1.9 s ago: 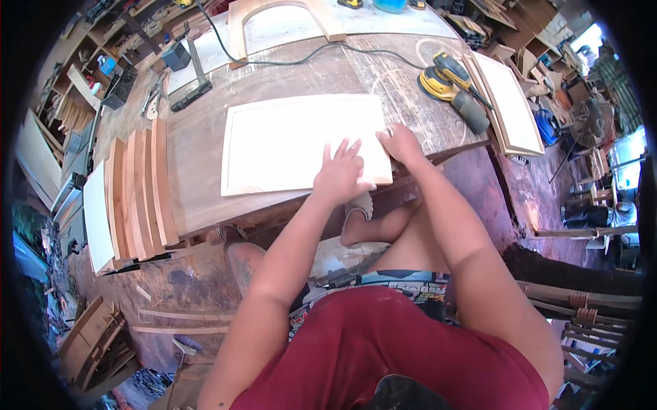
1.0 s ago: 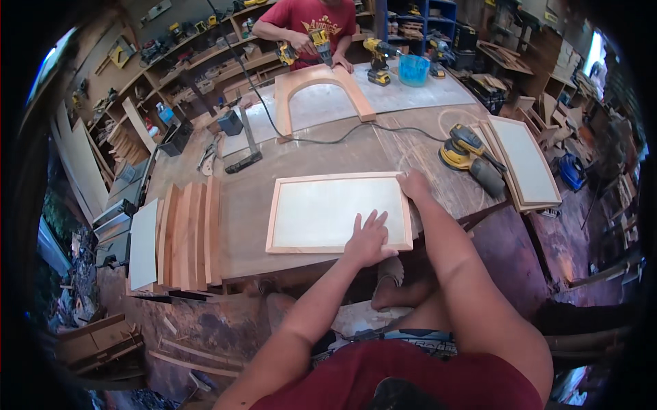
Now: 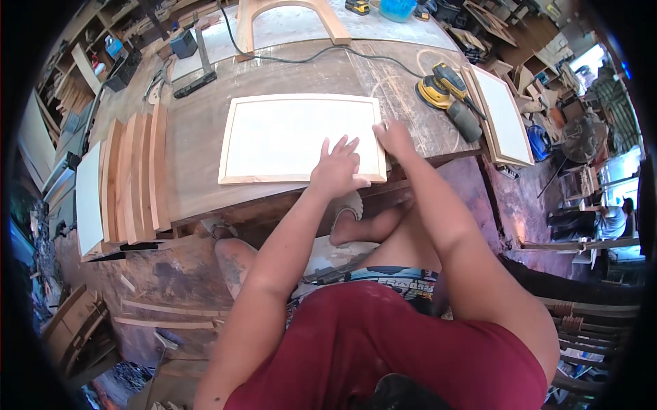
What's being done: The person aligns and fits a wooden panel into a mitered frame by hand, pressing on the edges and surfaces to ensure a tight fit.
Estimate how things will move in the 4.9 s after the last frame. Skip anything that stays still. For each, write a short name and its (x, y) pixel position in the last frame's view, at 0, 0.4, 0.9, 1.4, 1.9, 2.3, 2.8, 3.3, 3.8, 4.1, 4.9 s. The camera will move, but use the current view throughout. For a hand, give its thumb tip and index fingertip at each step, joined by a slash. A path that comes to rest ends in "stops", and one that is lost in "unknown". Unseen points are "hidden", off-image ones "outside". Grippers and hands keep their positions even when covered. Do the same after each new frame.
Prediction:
wood-framed white panel: (304, 136) (304, 137) (303, 136) (307, 136) (304, 135) (306, 137) (307, 136) (289, 149) (295, 146) (308, 140) (309, 136)
small folded sandpaper piece: (384, 126) (387, 128) (392, 164) (390, 152) (383, 124) (382, 121) (379, 137) (402, 151) (368, 144) (372, 165) (378, 157)
left hand: (364, 182)/(350, 171) (366, 180)/(353, 167) (363, 180)/(351, 168) (363, 181)/(350, 168) (362, 182)/(349, 168) (359, 184)/(346, 172) (360, 183)/(347, 171) (299, 201)/(296, 181) (262, 159)/(253, 142) (267, 139)/(261, 123) (268, 135)/(251, 123)
right hand: (373, 126)/(383, 124) (376, 129)/(388, 127) (379, 162)/(390, 160) (379, 156)/(386, 150) (376, 127)/(384, 124) (371, 121)/(381, 118) (373, 136)/(383, 134) (389, 150)/(397, 148) (358, 148)/(367, 139) (362, 170)/(372, 160) (366, 158)/(376, 151)

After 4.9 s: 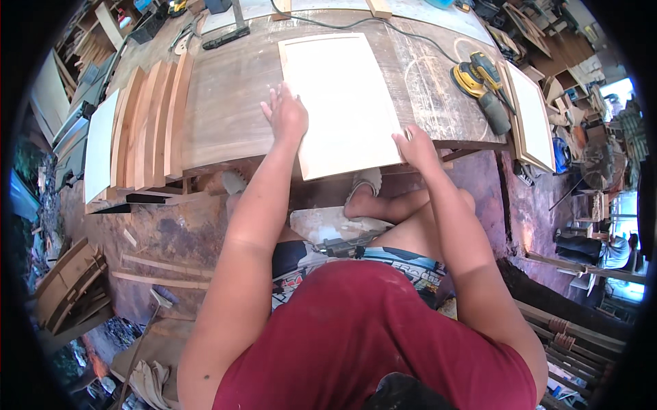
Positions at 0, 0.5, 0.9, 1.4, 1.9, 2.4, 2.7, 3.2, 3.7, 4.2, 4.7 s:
small folded sandpaper piece: (406, 134) (409, 135) (407, 134) (373, 58) (386, 86) (398, 117) (382, 74) (393, 99) (404, 129) (400, 119) (409, 147)
right hand: (394, 133)/(404, 128) (396, 132)/(406, 126) (393, 129)/(404, 124) (364, 56)/(376, 55) (370, 55)/(380, 55) (387, 114)/(396, 112) (374, 71)/(383, 71) (363, 48)/(374, 50) (392, 129)/(404, 125) (389, 120)/(399, 117) (397, 148)/(405, 143)

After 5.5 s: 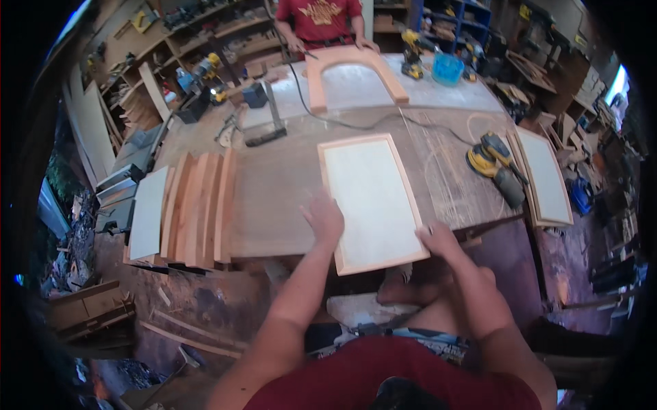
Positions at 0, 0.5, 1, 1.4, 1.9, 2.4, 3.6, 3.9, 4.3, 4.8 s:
small folded sandpaper piece: (428, 230) (420, 204) (411, 180) (431, 231) (429, 236) (416, 225) (428, 228) (426, 227) (427, 228) (426, 233)
left hand: (333, 200)/(321, 187) (333, 204)/(321, 188) (332, 199)/(320, 184) (332, 192)/(321, 179) (334, 196)/(321, 181) (231, 279)/(232, 279) (264, 301)/(289, 298) (247, 294)/(271, 291) (243, 224)/(250, 216) (340, 183)/(318, 171)
right hand: (417, 229)/(426, 224) (388, 142)/(398, 142) (401, 183)/(411, 181) (419, 235)/(431, 228) (417, 239)/(427, 237) (407, 229)/(416, 221) (419, 231)/(429, 226) (418, 231)/(430, 224) (419, 231)/(430, 223) (418, 236)/(430, 230)

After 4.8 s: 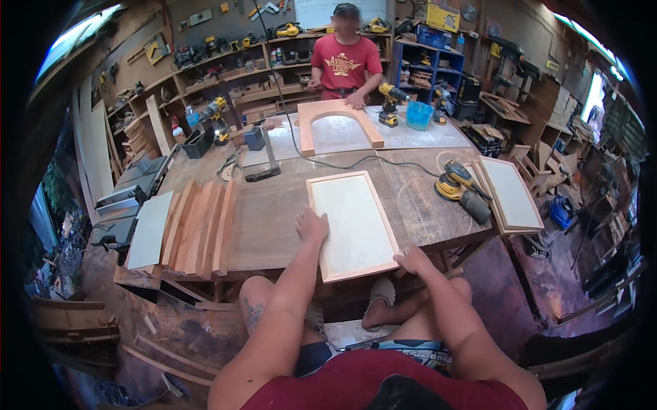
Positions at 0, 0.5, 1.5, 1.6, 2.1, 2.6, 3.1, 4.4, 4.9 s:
wood-framed white panel: (352, 224) (351, 227) (352, 230) (347, 229) (336, 229) (285, 223) (278, 220) stops
small folded sandpaper piece: (401, 253) (390, 218) hidden hidden (389, 218) (383, 221) (381, 222) (389, 217) (392, 197)
left hand: (324, 213)/(305, 203) (323, 217)/(305, 207) (326, 220)/(309, 210) (320, 219)/(303, 210) (299, 218)/(291, 207) (280, 208)/(272, 196) (339, 235)/(345, 222) (354, 231)/(344, 217) (351, 232)/(342, 216)
right hand: (393, 255)/(405, 251) (381, 220)/(389, 218) (370, 185)/(378, 185) (370, 198)/(378, 197) (380, 214)/(388, 216) (377, 217)/(384, 218) (378, 218)/(385, 219) (383, 217)/(390, 210) (390, 194)/(400, 179)

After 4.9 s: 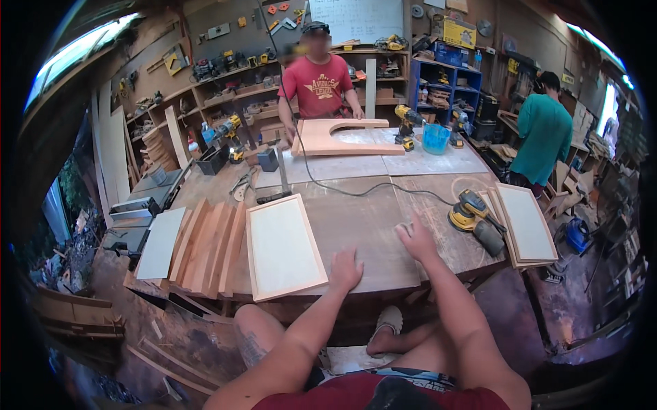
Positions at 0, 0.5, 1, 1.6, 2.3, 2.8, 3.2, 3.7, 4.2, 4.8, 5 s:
wood-framed white panel: (284, 247) (284, 247) (284, 247) (285, 246) (302, 252) (329, 242) (326, 247) (335, 244) stops
small folded sandpaper piece: (407, 230) (394, 259) (395, 259) (396, 258) (396, 253) (410, 245) (409, 250) (409, 250) (403, 256) (406, 251) (404, 261)
left hand: (363, 262)/(355, 245) (364, 261)/(354, 241) (364, 263)/(357, 247) (343, 244)/(332, 229) (339, 278)/(330, 255) (307, 280)/(314, 268) (379, 260)/(374, 241) (390, 263)/(389, 245) (373, 271)/(364, 240) (378, 274)/(370, 244) unknown
right hand: (404, 227)/(416, 211) (389, 257)/(396, 245) (390, 258)/(397, 238) (390, 255)/(397, 240) (390, 253)/(398, 239) (405, 242)/(415, 237) (403, 245)/(411, 240) (402, 246)/(410, 243) (394, 257)/(404, 250) (399, 252)/(406, 251) (397, 258)/(405, 253)

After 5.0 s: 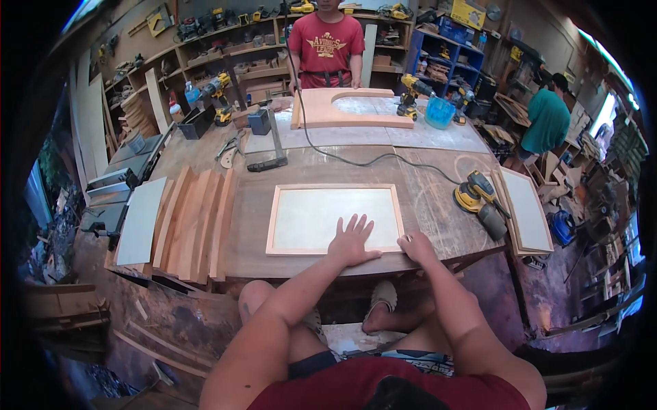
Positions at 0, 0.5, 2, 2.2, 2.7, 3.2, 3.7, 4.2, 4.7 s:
small folded sandpaper piece: (407, 238) (405, 239) (401, 186) (402, 195) (396, 186) (403, 189) (402, 186) (399, 186) (398, 191)
right hand: (400, 235)/(407, 229) (398, 236)/(405, 236) (393, 186)/(403, 185) stops

